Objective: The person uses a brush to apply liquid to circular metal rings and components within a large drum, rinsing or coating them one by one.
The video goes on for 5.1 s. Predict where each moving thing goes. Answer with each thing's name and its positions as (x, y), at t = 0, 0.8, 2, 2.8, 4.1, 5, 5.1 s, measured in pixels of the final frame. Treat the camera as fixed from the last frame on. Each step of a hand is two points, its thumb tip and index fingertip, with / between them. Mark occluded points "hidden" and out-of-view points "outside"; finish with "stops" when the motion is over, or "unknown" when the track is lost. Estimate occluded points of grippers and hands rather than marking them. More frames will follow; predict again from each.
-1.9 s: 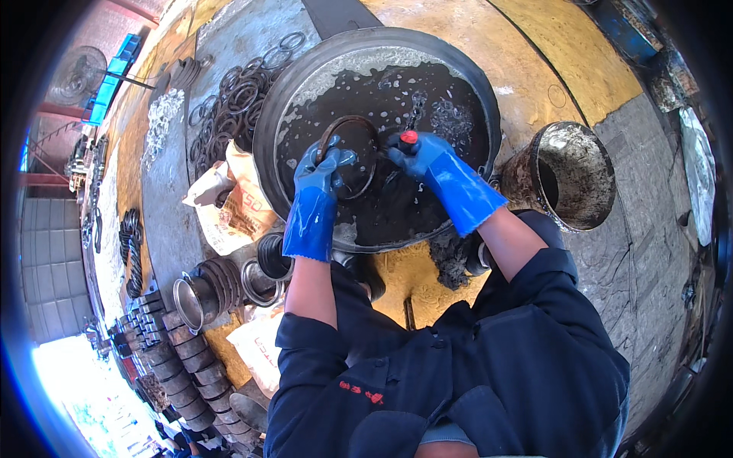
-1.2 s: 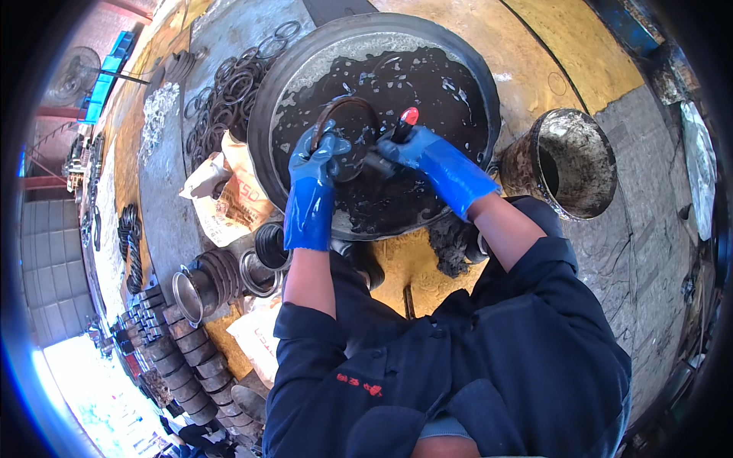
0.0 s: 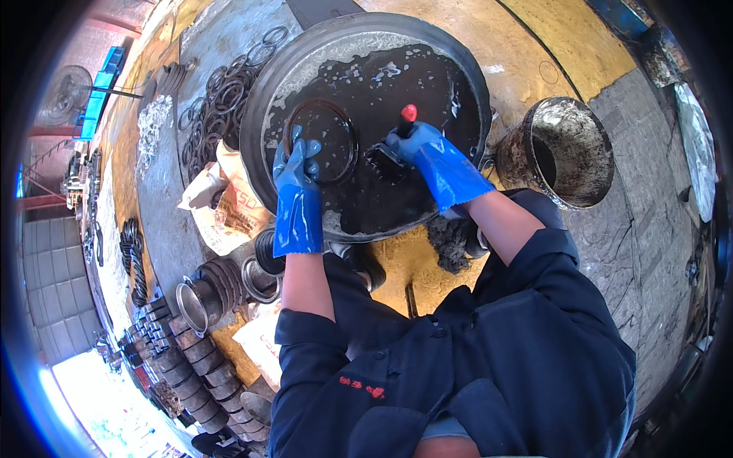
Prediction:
paintbrush with red-tipped black handle: (397, 140) (393, 116) (411, 98) (379, 119) (378, 114) (378, 152) (381, 157)
large rusty metal ring: (321, 142) (337, 150) (358, 159) (360, 167) (356, 160) (331, 145) (328, 140)
left hand: (301, 140)/(297, 131) (313, 145)/(313, 134) (359, 159)/(364, 144) (350, 163)/(352, 150) (326, 146)/(342, 143) (295, 140)/(310, 132) (291, 139)/(308, 130)
right hand: (382, 142)/(386, 143) (387, 118)/(387, 111) (400, 100)/(397, 101) (369, 122)/(364, 119) (375, 107)/(367, 111) (370, 159)/(364, 152) (375, 162)/(371, 153)

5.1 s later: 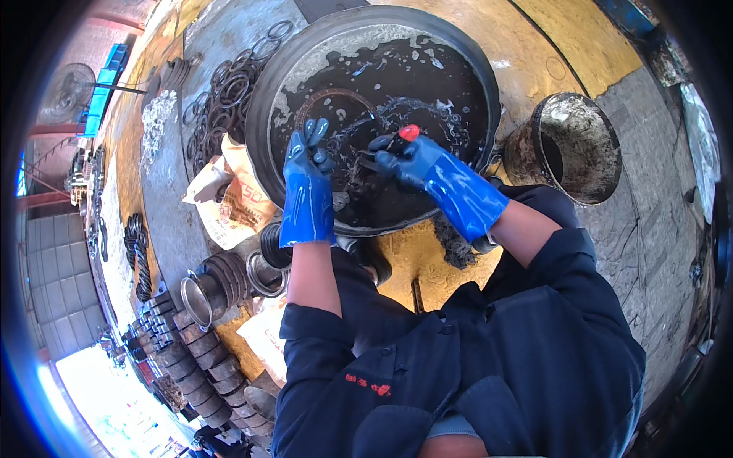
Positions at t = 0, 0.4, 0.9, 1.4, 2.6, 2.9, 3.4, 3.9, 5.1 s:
paintbrush with red-tipped black handle: (389, 149) (434, 105) (410, 94) (369, 128) (410, 129) (384, 149) (395, 110) (381, 145) (381, 126)
large rusty metal ring: (336, 131) (349, 138) (358, 141) (346, 138) (346, 123) (365, 141) (337, 143) (335, 132) (342, 124)
left hand: (298, 130)/(315, 121) (304, 133)/(321, 126) (322, 135)/(335, 130) (320, 131)/(329, 126) (309, 133)/(313, 124) (366, 147)/(347, 114) (316, 133)/(320, 131) (318, 130)/(320, 125) (313, 129)/(320, 120)
right hand: (383, 154)/(379, 145) (419, 96)/(417, 93) (404, 89)/(393, 87) (377, 128)/(365, 106) (387, 123)/(386, 121) (394, 142)/(395, 131) (389, 118)/(386, 110) (374, 135)/(373, 136) (393, 105)/(383, 107)

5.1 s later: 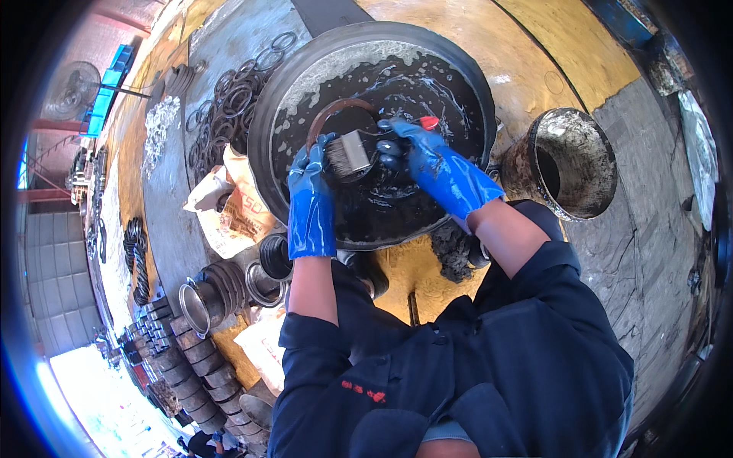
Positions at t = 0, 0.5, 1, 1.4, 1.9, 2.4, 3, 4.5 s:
paintbrush with red-tipped black handle: (383, 143) (376, 152) (380, 147) (369, 169) (424, 113) (443, 93) (454, 154) (428, 174)
large rusty metal ring: (345, 140) (353, 145) (347, 148) (333, 144) (334, 121) (389, 124) (334, 147) (237, 98)
left hand: (317, 144)/(324, 135) (333, 145)/(337, 136) (331, 141)/(337, 136) (320, 145)/(326, 140) (312, 137)/(319, 130) (373, 146)/(373, 136) (334, 162)/(343, 163) (224, 133)/(237, 128)
right hand: (395, 123)/(385, 124) (378, 145)/(378, 138) (384, 146)/(375, 133) (380, 157)/(372, 160) (430, 108)/(424, 100) (451, 100)/(442, 87) (446, 159)/(439, 146) (420, 170)/(422, 156)

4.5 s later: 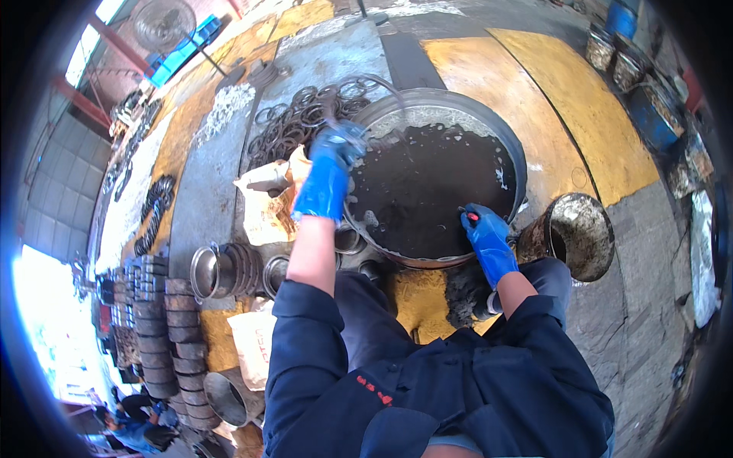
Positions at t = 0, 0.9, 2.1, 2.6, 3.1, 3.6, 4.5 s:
paintbrush with red-tipped black handle: (471, 222) (466, 222) (474, 181) (465, 184) (472, 182) (447, 185) (450, 208)
smaller dark metal ring: hidden hidden (427, 188) (427, 203) (435, 200) (423, 209) (417, 190)
left hand: (345, 128)/(356, 129) (449, 153)/(438, 142) (415, 191)/(413, 189) (416, 208)/(416, 206) (424, 205)/(425, 202) (422, 205)/(425, 199) (404, 189)/(406, 193)
right hand: (466, 217)/(470, 207) (457, 223)/(461, 220) (463, 178)/(457, 181) (454, 178)/(451, 181) (462, 175)/(456, 178) (443, 178)/(436, 181) (446, 206)/(445, 199)

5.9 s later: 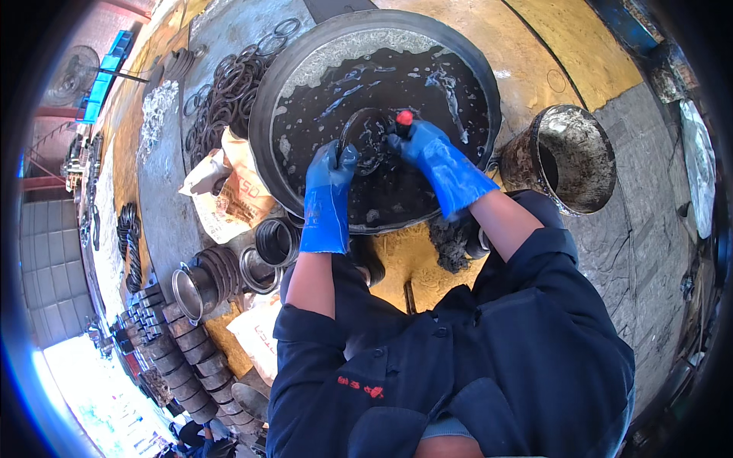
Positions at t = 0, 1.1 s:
left hand: (354, 150)/(346, 144) (342, 142)/(339, 138)
right hand: (389, 142)/(393, 131) (389, 132)/(380, 138)

